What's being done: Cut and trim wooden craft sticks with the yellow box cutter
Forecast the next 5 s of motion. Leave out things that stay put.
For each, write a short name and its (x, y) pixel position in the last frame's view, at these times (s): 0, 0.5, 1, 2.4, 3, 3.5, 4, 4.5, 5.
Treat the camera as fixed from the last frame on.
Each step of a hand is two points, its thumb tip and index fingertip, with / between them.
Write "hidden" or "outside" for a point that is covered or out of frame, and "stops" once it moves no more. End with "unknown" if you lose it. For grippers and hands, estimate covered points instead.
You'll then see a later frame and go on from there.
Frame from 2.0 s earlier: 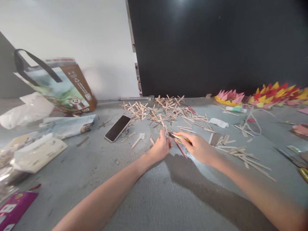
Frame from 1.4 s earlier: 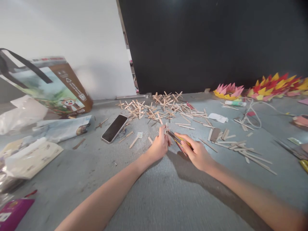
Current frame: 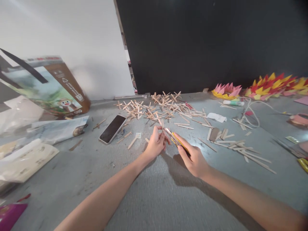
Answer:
right hand: (180, 147)/(173, 134) (179, 147)/(173, 134) (179, 147)/(173, 135) (178, 147)/(173, 134) (177, 146)/(173, 134) (175, 148)/(171, 133) (179, 143)/(173, 133) (179, 141)/(172, 134) (183, 140)/(177, 131)

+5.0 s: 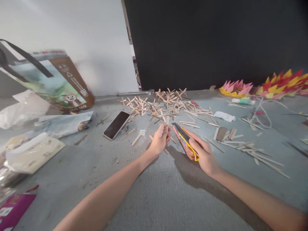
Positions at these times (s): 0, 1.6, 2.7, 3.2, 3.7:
yellow and black box cutter: (185, 139) hidden hidden hidden (185, 169)
short wooden craft stick: (166, 127) (180, 170) (180, 172) (177, 173) (178, 171)
left hand: (170, 126)/(169, 132) (185, 185)/(186, 164) (185, 184)/(186, 164) (184, 182)/(188, 166) (185, 182)/(186, 163)

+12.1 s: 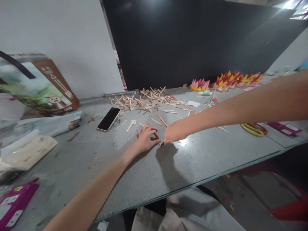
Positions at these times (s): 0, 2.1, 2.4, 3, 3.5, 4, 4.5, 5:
yellow and black box cutter: (163, 143) hidden (175, 142) (171, 117) (176, 125) (174, 125) stops
short wooden craft stick: (160, 144) (159, 144) (160, 144) (161, 132) (162, 122) (161, 122) (159, 120) (160, 118)
left hand: (160, 141)/(158, 140) (160, 141)/(158, 139) (161, 141)/(159, 141) (155, 138)/(158, 139) (165, 121)/(161, 122) (165, 121)/(160, 121) (165, 123)/(161, 120) (167, 120)/(164, 118)

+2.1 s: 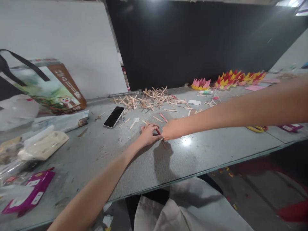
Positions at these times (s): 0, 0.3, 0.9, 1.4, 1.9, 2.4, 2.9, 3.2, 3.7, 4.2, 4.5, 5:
yellow and black box cutter: hidden (176, 137) (172, 114) (177, 121) (175, 122) (173, 122) (174, 121) (173, 121) (173, 123) (171, 123) stops
short wooden craft stick: (161, 139) (161, 139) (162, 128) (163, 119) (162, 119) (161, 117) (161, 115) (161, 115) (161, 117) (161, 119) stops
left hand: (162, 137)/(160, 135) (162, 136)/(161, 136) (156, 134)/(159, 135) (167, 117)/(163, 119) (166, 118)/(162, 118) (166, 120)/(162, 117) (168, 117)/(165, 115) (168, 117)/(165, 116) (165, 120)/(164, 115) (165, 122)/(164, 118) (165, 124)/(164, 117) (165, 123)/(166, 120)

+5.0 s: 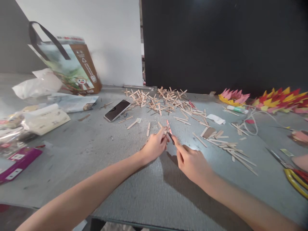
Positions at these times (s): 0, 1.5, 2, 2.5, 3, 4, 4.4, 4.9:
yellow and black box cutter: (172, 139) (176, 143) (177, 143) (172, 147) (176, 141) (175, 142) (170, 147) (175, 142)
left hand: (167, 137)/(170, 132) (169, 137)/(169, 127) (167, 137)/(166, 129) (165, 143)/(168, 131) (168, 135)/(163, 133) (165, 137)/(163, 136) (164, 143)/(163, 136) (167, 136)/(163, 134)
right hand: (180, 150)/(171, 136) (177, 148)/(171, 137) (176, 147)/(171, 138) (173, 148)/(168, 141) (176, 145)/(171, 136) (175, 146)/(170, 138) (171, 149)/(166, 142) (175, 146)/(171, 138)

